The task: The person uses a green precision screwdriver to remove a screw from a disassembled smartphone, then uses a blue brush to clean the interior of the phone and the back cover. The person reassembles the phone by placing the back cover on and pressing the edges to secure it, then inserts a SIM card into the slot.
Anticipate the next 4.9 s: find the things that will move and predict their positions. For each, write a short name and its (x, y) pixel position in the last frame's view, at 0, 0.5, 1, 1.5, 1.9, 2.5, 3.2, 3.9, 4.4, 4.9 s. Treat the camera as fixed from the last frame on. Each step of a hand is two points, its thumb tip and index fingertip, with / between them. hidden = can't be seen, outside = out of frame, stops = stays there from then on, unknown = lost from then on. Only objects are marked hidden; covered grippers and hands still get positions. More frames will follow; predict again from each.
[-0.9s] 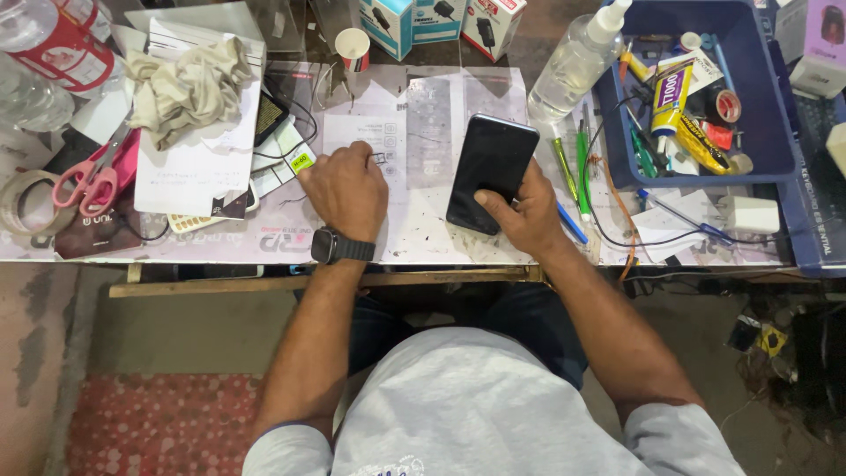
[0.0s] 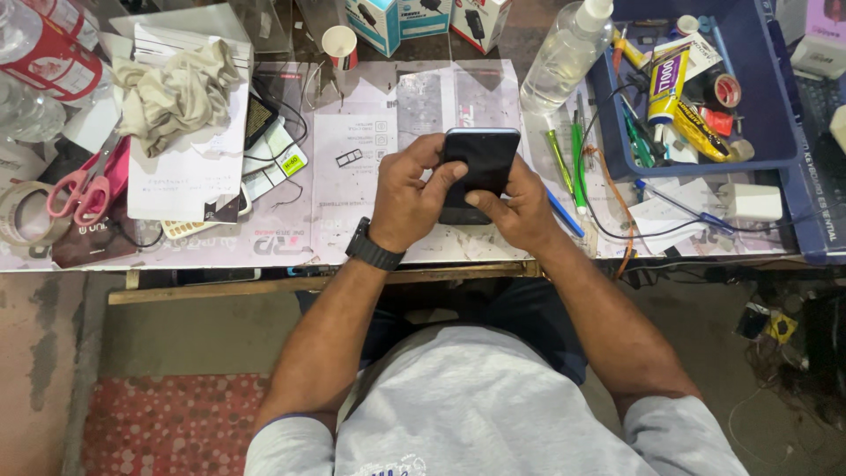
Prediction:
black smartphone: (477, 175) (475, 176) (476, 177) (475, 178) (474, 177) (473, 177) (473, 179) (470, 177) (469, 179) (478, 195)
left hand: (461, 165)/(459, 144) (469, 161)/(463, 147) (474, 170)/(465, 147) (473, 164)/(462, 135) (472, 161)/(463, 133) (473, 163)/(466, 129) (472, 163)/(464, 135) (466, 168)/(454, 139) (461, 173)/(451, 143) (469, 195)/(463, 171)
right hand: (469, 195)/(475, 159) (476, 193)/(474, 161) (487, 187)/(486, 163) (486, 189)/(487, 162) (483, 189)/(488, 157) (482, 188)/(487, 159) (481, 189)/(486, 156) (478, 186)/(484, 151) (481, 185)/(484, 146) (495, 193)/(499, 166)

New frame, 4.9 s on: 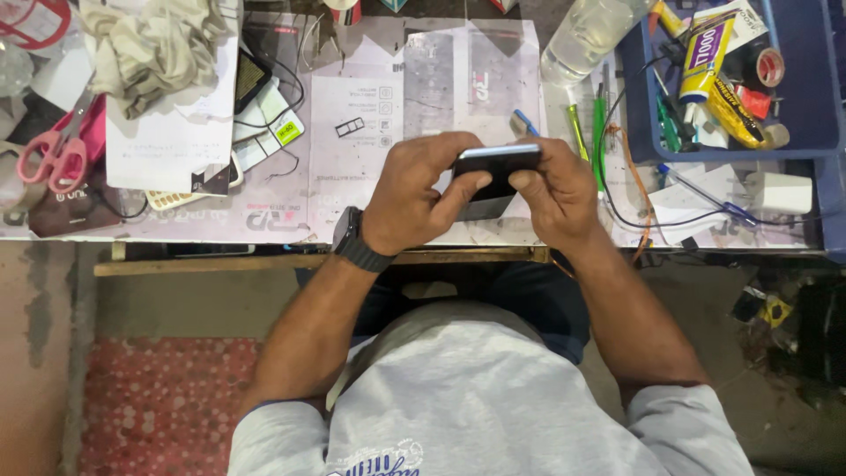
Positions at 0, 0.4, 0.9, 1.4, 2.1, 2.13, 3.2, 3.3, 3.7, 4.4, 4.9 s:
black smartphone: (493, 176) (494, 171) (506, 178) (489, 184) (483, 187) (483, 185) (521, 184) (521, 182) (521, 175) (507, 188) (484, 189)
left hand: (484, 177)/(479, 149) (493, 186)/(485, 145) (501, 183)/(501, 162) (496, 187)/(492, 164) (489, 193)/(485, 170) (489, 192)/(485, 169) (512, 199)/(501, 182) (511, 198)/(496, 181) (484, 188)/(475, 174) (488, 177)/(484, 164) (472, 190)/(466, 169)
right hand: (511, 174)/(517, 143) (516, 168)/(521, 155) (511, 181)/(522, 161) (507, 191)/(518, 167) (502, 193)/(510, 169) (504, 193)/(509, 166) (521, 189)/(530, 169) (529, 184)/(537, 166) (550, 174)/(556, 160) (538, 174)/(539, 166) (506, 190)/(515, 177)

